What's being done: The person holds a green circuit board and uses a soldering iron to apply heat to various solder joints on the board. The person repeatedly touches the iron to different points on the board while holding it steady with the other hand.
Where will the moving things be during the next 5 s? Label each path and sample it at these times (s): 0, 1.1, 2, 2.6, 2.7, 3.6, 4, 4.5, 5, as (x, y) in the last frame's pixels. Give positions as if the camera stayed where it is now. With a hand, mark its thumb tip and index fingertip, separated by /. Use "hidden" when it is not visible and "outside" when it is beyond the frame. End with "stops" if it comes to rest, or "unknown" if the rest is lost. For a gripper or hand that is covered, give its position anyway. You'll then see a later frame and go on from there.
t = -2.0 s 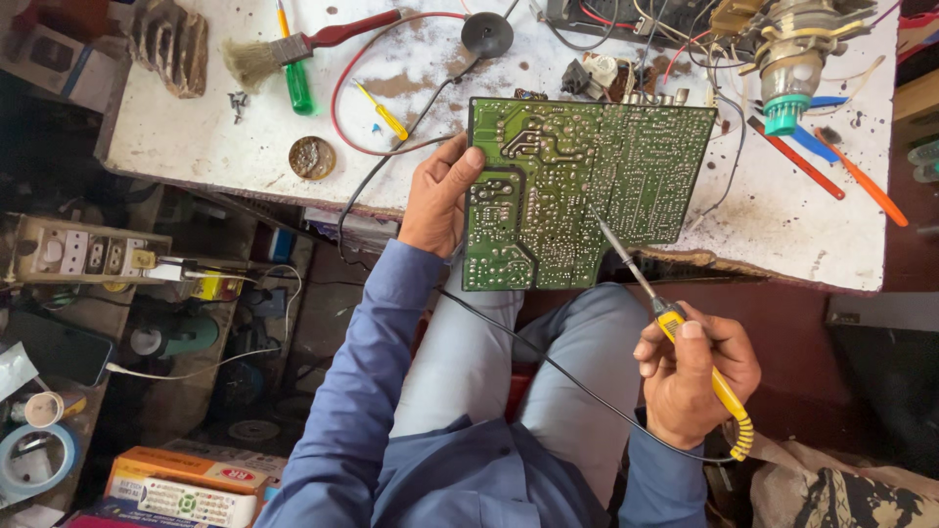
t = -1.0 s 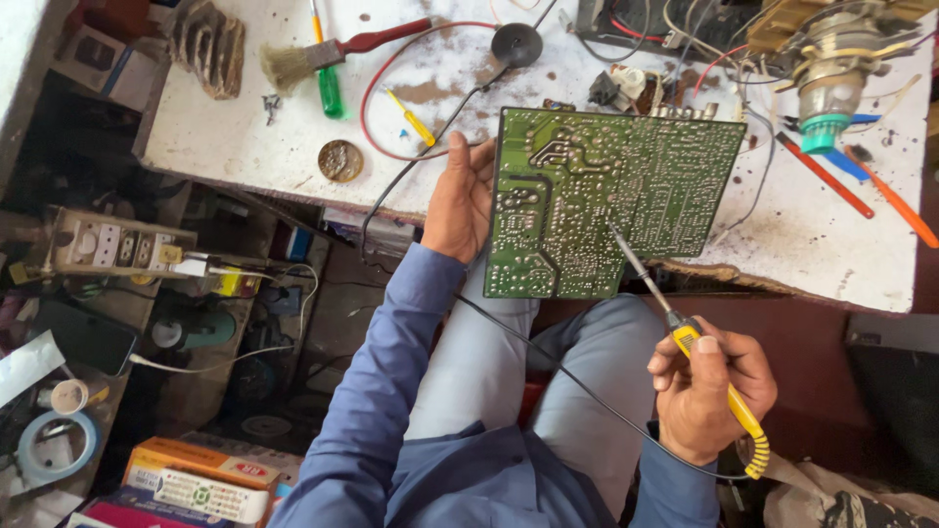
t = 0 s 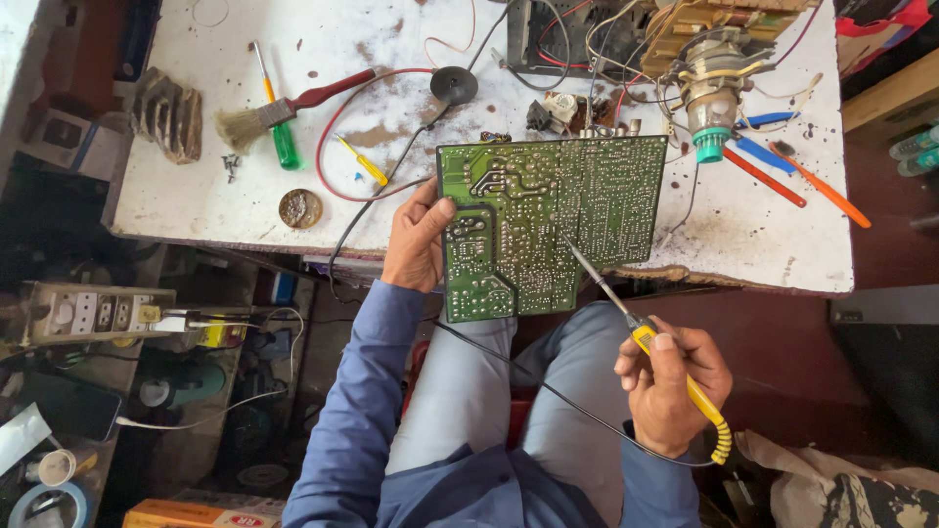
green circuit board: (546, 220) (548, 224) (547, 224) (548, 227) (546, 229) (505, 226) (532, 221) (526, 215) (547, 228)
yellow-handled soldering iron: (644, 336) (604, 266) (602, 268) (598, 269) (597, 272) (760, 348) (695, 338) (340, 258) (379, 268)
left hand: (448, 203)/(460, 172) (464, 208)/(464, 172) (464, 211)/(464, 173) (464, 214)/(465, 174) (465, 214)/(467, 176) (442, 214)/(444, 187) (456, 218)/(455, 182) (396, 210)/(434, 181) (474, 220)/(470, 177)
right hand: (664, 337)/(654, 328) (627, 265)/(613, 268) (626, 269)/(615, 271) (622, 269)/(609, 271) (623, 272)/(611, 275) (785, 356)/(764, 349) (726, 342)/(713, 343) (313, 255)/(315, 242) (372, 272)/(373, 256)

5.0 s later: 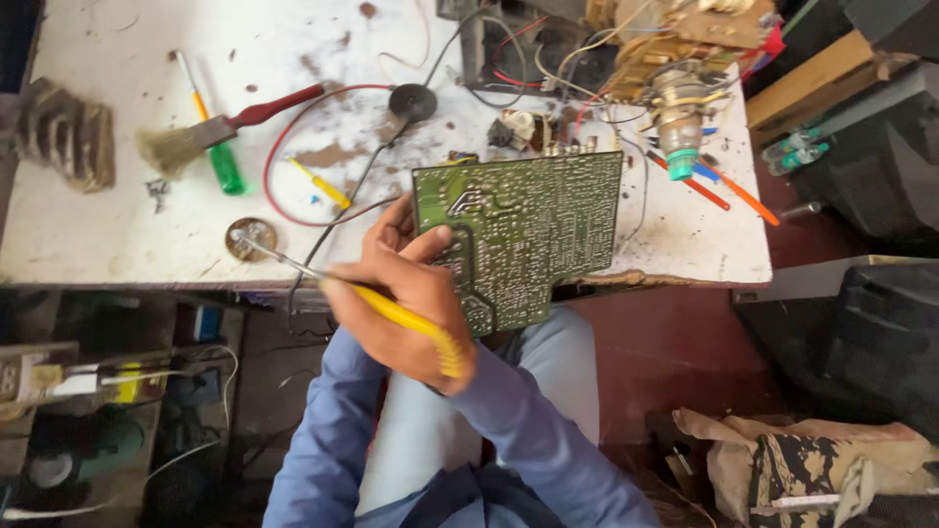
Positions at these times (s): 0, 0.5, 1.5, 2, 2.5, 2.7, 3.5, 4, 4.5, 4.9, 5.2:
green circuit board: (518, 238) (514, 245) (514, 245) (513, 246) (513, 247) (513, 247) (483, 229) (501, 237) (511, 245) stops
yellow-handled soldering iron: (357, 292) (618, 275) (605, 267) (604, 268) (607, 270) (605, 271) (703, 331) (664, 304) (603, 266) stops
left hand: (446, 233)/(435, 187) (442, 235)/(434, 188) (442, 234)/(434, 187) (441, 236)/(432, 188) (441, 237)/(434, 190) (440, 237)/(434, 189) (422, 225)/(421, 196) (428, 230)/(423, 193) (441, 235)/(431, 190) stops
right hand: (350, 298)/(349, 280) (639, 275)/(627, 274) (620, 270)/(616, 260) (622, 270)/(614, 263) (625, 269)/(616, 265) (624, 270)/(615, 268) (719, 334)/(704, 332) (686, 308)/(671, 307) (618, 269)/(614, 258) (611, 270)/(608, 257) (608, 271)/(609, 256)

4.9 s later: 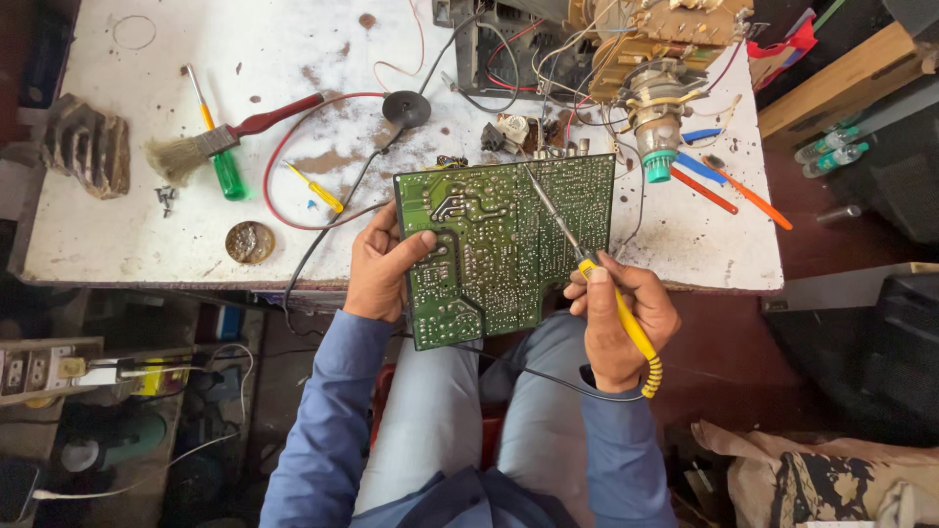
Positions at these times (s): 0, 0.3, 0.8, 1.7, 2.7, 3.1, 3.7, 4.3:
yellow-handled soldering iron: (588, 268) (587, 269) (586, 269) (642, 293) (701, 331) (592, 278) (612, 294) (650, 314)
right hand: (601, 273)/(600, 260) (598, 274)/(599, 259) (592, 276)/(599, 260) (663, 295)/(649, 296) (727, 339)/(708, 323) (602, 283)/(606, 266) (629, 297)/(628, 286) (665, 319)/(664, 310)

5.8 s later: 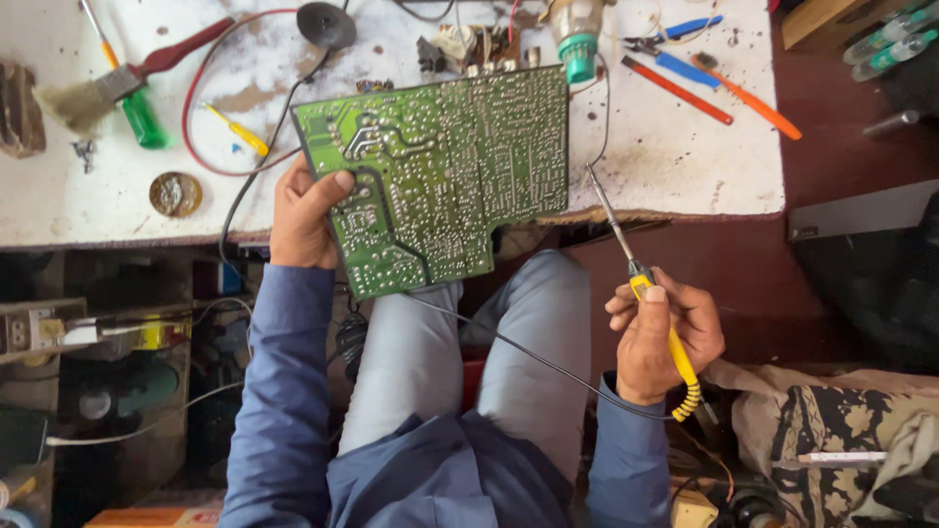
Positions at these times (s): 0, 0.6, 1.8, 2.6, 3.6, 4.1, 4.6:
yellow-handled soldering iron: (641, 285) (512, 369) (525, 291) (519, 288) (520, 289) (524, 288) (705, 282)
right hand: (656, 288)/(658, 278) (522, 370)/(523, 356) (529, 297)/(534, 280) (526, 298)/(530, 282) (526, 299)/(532, 281) (532, 297)/(536, 279) (732, 281)/(706, 283)

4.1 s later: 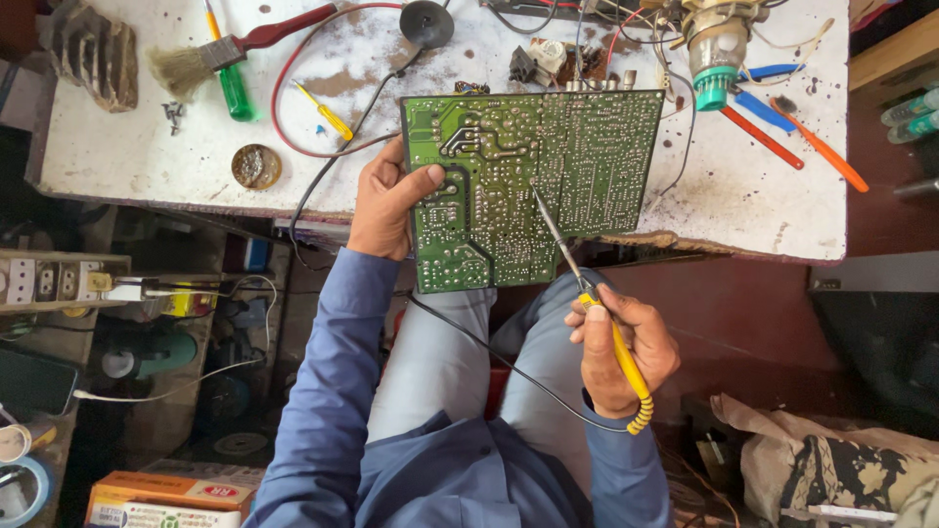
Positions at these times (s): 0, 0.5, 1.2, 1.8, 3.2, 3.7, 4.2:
green circuit board: (525, 183) (509, 183) (519, 179) (506, 179) (534, 189) stops
yellow-handled soldering iron: (590, 299) (755, 317) (572, 288) (284, 230) (633, 304) (619, 309) (602, 301)
left hand: (438, 173)/(437, 130) (437, 172)/(438, 140) (435, 174)/(418, 124) (311, 205)/(386, 154) (448, 177)/(445, 133) stops
right hand: (597, 309)/(602, 292) (782, 319)/(756, 318) (595, 285)/(583, 269) (244, 219)/(250, 201) (643, 311)/(649, 298) (628, 315)/(634, 301) (605, 309)/(614, 295)

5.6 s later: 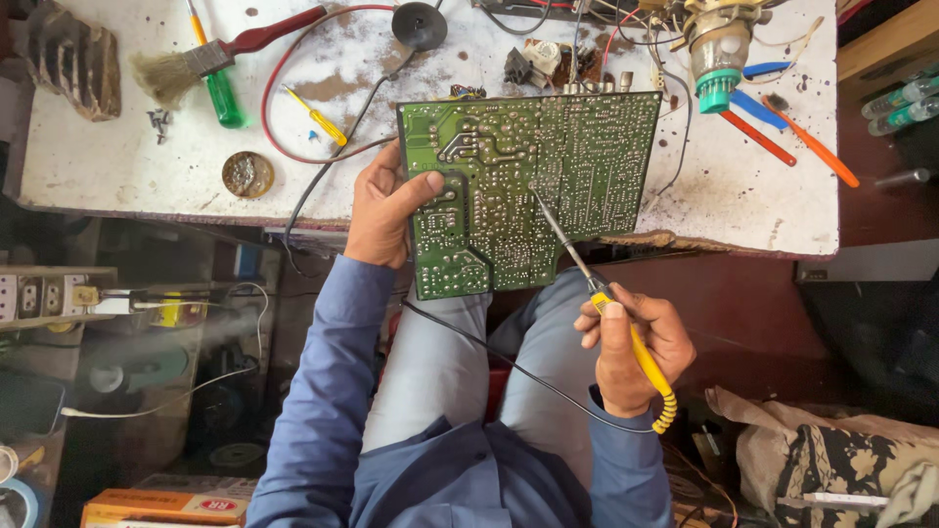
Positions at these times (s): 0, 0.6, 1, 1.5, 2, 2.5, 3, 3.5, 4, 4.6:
yellow-handled soldering iron: (603, 301) (617, 305) (617, 299) (617, 297) (615, 295) (615, 293) (615, 293) (614, 292) (614, 294) (624, 301)
right hand: (616, 305)/(617, 293) (637, 307)/(626, 301) (637, 298)/(624, 295) (638, 295)/(625, 293) (635, 295)/(623, 293) (638, 291)/(623, 291) (636, 291)/(624, 292) (636, 290)/(623, 289) (637, 292)/(623, 292) (646, 300)/(635, 301)

